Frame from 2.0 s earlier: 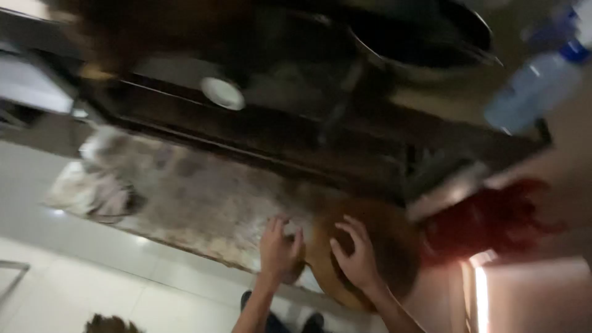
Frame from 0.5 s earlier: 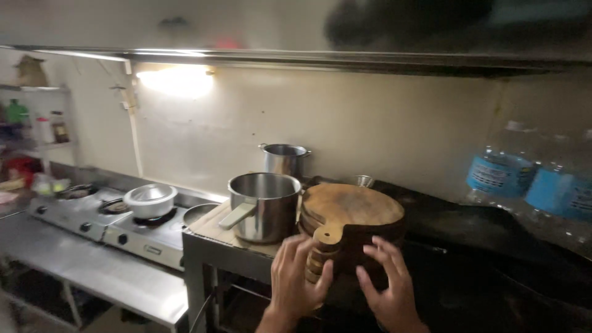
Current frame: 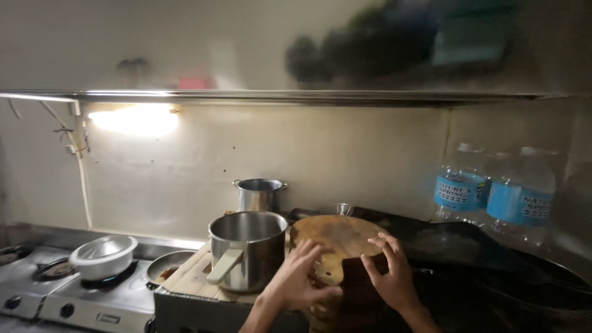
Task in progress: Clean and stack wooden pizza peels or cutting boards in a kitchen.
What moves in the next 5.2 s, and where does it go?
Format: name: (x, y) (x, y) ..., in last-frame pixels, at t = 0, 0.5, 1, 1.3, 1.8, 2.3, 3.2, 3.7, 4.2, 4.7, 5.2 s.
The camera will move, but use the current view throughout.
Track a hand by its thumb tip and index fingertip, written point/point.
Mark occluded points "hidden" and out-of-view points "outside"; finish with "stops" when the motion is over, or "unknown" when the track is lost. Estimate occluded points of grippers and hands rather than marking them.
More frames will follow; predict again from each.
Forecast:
round wooden pizza peel with dark center: (339, 236) (339, 236) (338, 237) (341, 235) (338, 233) (336, 239) outside outside outside outside outside
left hand: (339, 292)/(330, 251) (327, 249)/(310, 231) (323, 251)/(304, 234) (325, 249)/(305, 233) (319, 250)/(301, 231) (318, 263)/(299, 241) outside outside outside outside outside
right hand: (364, 256)/(371, 240) (364, 263)/(383, 241) (371, 266)/(385, 240) (369, 264)/(383, 240) (361, 267)/(380, 237) (362, 284)/(381, 249) outside outside outside outside outside

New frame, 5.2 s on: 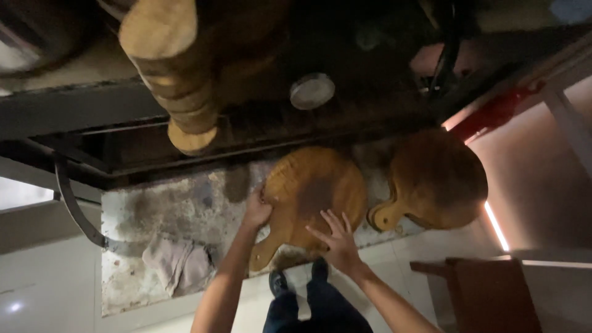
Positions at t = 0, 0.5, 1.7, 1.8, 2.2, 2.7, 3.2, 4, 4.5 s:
pale cleaning cloth: (178, 264) (178, 264) (167, 263) (163, 264) (209, 213) (301, 194) (318, 205) (315, 193) (294, 205)
left hand: (281, 197)/(275, 178) (278, 201)/(267, 181) (167, 318)/(140, 320) (170, 299)/(134, 302) (205, 235)/(206, 214) (289, 189)/(297, 180) (301, 204)/(302, 193) (271, 213)/(267, 211) (267, 212)/(265, 205)
right hand: (313, 251)/(306, 227) (302, 248)/(304, 219) (173, 258)/(165, 258) (168, 257)/(166, 256) (226, 201)/(224, 198) (316, 203)/(315, 201) (330, 189)/(327, 185) (309, 200)/(302, 186) (291, 212)/(282, 199)

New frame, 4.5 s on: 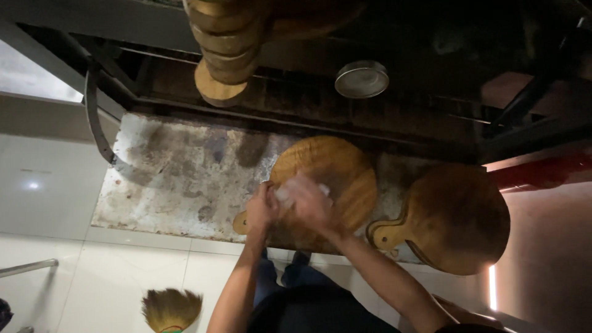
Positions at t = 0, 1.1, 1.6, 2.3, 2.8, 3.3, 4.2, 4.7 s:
round wooden pizza peel with dark center: (323, 190) (321, 188) (317, 189) (317, 186) (318, 185) (314, 186) (316, 183) (317, 179)
pale cleaning cloth: (301, 192) (307, 155) (329, 138) (351, 155) (317, 195) (307, 183) (297, 195) (357, 166)
left hand: (272, 191)/(272, 184) (264, 192)/(264, 182) (271, 189)/(268, 182) (272, 188)/(272, 180) (273, 188)/(269, 181) (266, 191)/(265, 184) (265, 201)/(261, 183) (299, 185)/(300, 167)
right hand: (296, 199)/(291, 183) (310, 165)/(296, 152) (335, 152)/(327, 139) (360, 171)/(352, 152) (316, 204)/(305, 199) (304, 197)/(297, 187) (289, 213)/(282, 205) (359, 175)/(359, 161)

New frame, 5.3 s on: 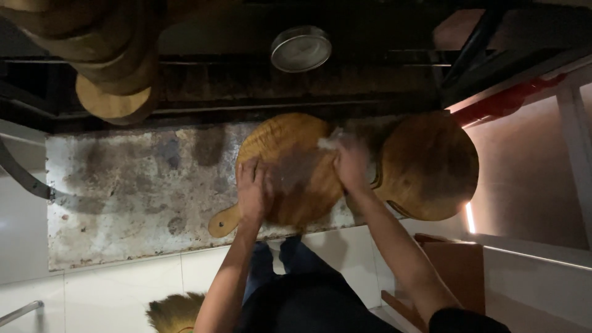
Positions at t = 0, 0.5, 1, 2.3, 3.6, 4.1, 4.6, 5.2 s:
pale cleaning cloth: (335, 143) (338, 133) (279, 180) (225, 205) (350, 139) (401, 163) (420, 187) (421, 200)
left hand: (266, 176)/(265, 162) (266, 176)/(264, 164) (251, 176)/(249, 170) (178, 226)/(174, 215) (250, 220)/(234, 197) (327, 189)/(318, 160) (393, 192)/(393, 163) (340, 177)/(327, 152)
right hand: (339, 152)/(335, 145) (340, 146)/(338, 130) (256, 211)/(256, 200) (210, 240)/(198, 229) (357, 130)/(366, 137) (412, 156)/(420, 154) (425, 183)/(434, 181) (362, 167)/(376, 150)

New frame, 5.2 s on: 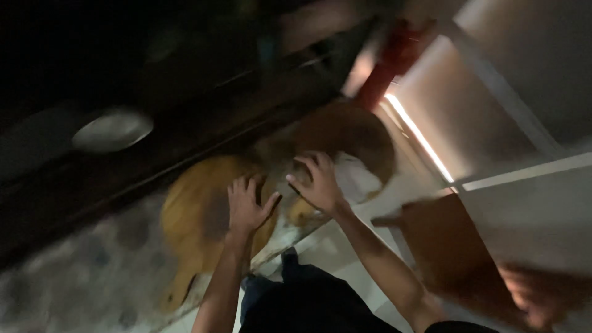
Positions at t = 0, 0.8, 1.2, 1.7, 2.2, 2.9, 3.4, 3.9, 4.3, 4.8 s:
round wooden pizza peel with dark center: (219, 215) (217, 225) (209, 224) (197, 208) (210, 216) (223, 222) (224, 222) (218, 226) stops
pale cleaning cloth: (354, 178) (354, 178) (354, 178) (354, 178) (354, 178) (354, 178) (351, 175) (227, 218) (198, 237) (187, 227)
left hand: (277, 194)/(258, 176) (205, 240)/(172, 236) (187, 231)/(162, 234) (176, 231)/(145, 222) (211, 269)/(205, 268) (232, 274)/(221, 245) (234, 262)/(218, 245) (171, 249)/(165, 243) (179, 246)/(175, 240) (166, 239)/(165, 237)
right hand: (289, 178)/(297, 157) (240, 190)/(249, 168) (235, 185)/(250, 160) (275, 149)/(272, 147) (277, 185)/(274, 161) (270, 201)/(267, 180) (336, 183)/(344, 161) (234, 230)/(223, 211) (199, 269)/(187, 247) (185, 249)/(167, 239)

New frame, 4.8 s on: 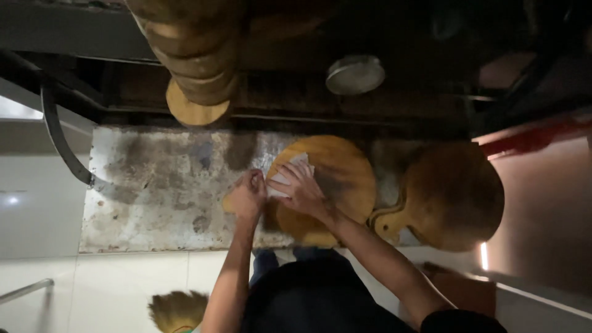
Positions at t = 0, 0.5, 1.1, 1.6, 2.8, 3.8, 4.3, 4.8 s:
round wooden pizza peel with dark center: (321, 188) (318, 190) (322, 185) (322, 178) (318, 175) (325, 176) (329, 180) (310, 192)
pale cleaning cloth: (290, 176) (285, 182) (301, 189) (355, 161) (355, 185) (351, 205) (352, 171) (238, 209)
left hand: (259, 176)/(259, 173) (254, 175)/(252, 173) (266, 176)/(264, 173) (308, 171)/(307, 160) (313, 181)/(318, 166) (307, 188)/(309, 176) (286, 188)/(286, 177) (202, 241)/(194, 233)
right hand: (277, 194)/(269, 178) (283, 191)/(273, 185) (294, 205)/(284, 198) (354, 177)/(350, 162) (353, 205)/(343, 195) (337, 222)/(338, 209) (345, 176)/(345, 166) (217, 228)/(217, 217)

